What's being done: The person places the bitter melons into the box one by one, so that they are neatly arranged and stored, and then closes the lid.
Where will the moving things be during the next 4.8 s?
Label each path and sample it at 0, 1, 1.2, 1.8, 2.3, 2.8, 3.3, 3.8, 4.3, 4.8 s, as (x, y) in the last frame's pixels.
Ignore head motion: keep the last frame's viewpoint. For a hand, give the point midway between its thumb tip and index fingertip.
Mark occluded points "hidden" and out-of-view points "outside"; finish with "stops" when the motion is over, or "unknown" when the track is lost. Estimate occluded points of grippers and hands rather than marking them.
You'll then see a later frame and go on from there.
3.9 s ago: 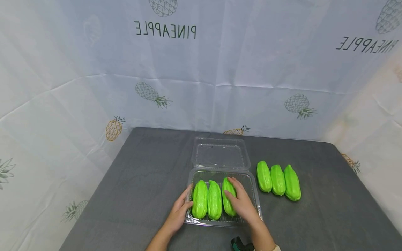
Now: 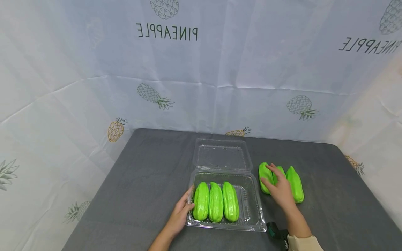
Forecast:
green bitter melon: (266, 178) (263, 178) (263, 178) (262, 178) (262, 178) (263, 180) (270, 181) (265, 186) (257, 189) (250, 190)
right hand: (266, 174) (261, 175) (261, 176) (260, 176) (259, 175) (262, 176) (268, 174) (265, 176) (257, 179) (249, 182)

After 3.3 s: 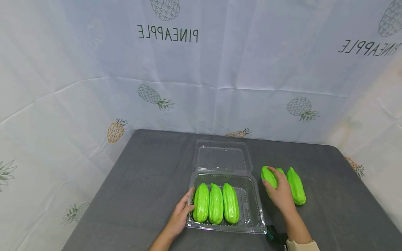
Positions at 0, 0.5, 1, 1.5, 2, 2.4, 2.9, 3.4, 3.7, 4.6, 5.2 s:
green bitter melon: (271, 182) (266, 187) (258, 191) (251, 191) (248, 194) (248, 196) (247, 198) (247, 206) stops
right hand: (268, 175) (266, 177) (257, 181) (249, 184) (245, 188) (244, 189) (243, 193) (240, 196) (240, 195) (266, 178) (278, 175)

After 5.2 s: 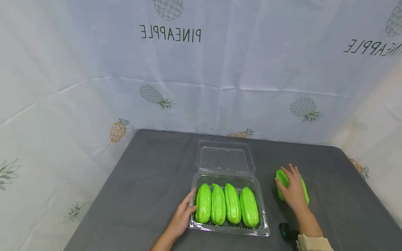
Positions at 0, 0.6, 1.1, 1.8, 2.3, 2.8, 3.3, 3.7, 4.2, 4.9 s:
green bitter melon: (284, 185) (284, 186) (282, 185) (277, 185) stops
right hand: (281, 176) (281, 177) (277, 180) stops

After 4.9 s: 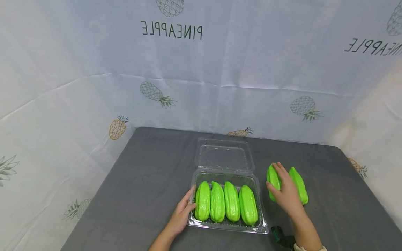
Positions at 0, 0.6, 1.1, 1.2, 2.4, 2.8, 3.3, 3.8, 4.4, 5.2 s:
green bitter melon: (274, 183) (271, 188) (263, 192) (256, 194) (216, 197) (213, 198) stops
right hand: (272, 175) (268, 179) (258, 183) (252, 183) (213, 185) unknown

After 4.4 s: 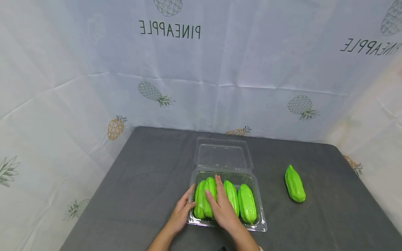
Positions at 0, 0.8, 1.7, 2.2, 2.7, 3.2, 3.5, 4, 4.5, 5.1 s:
right hand: (211, 185) (243, 187) (262, 180) (275, 174) (290, 173) (294, 178) stops

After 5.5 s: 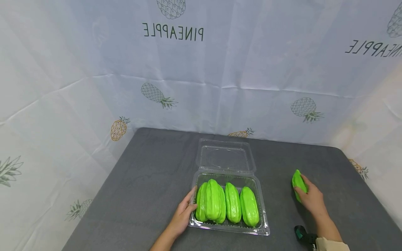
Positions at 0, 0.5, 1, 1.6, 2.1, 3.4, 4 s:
green bitter melon with pointed tip: (300, 187) (299, 183) (294, 183) (286, 185) (282, 187) (249, 190) (242, 192)
right hand: (302, 182) (302, 177) (298, 175) (292, 177) (289, 180) (253, 182) (245, 184)

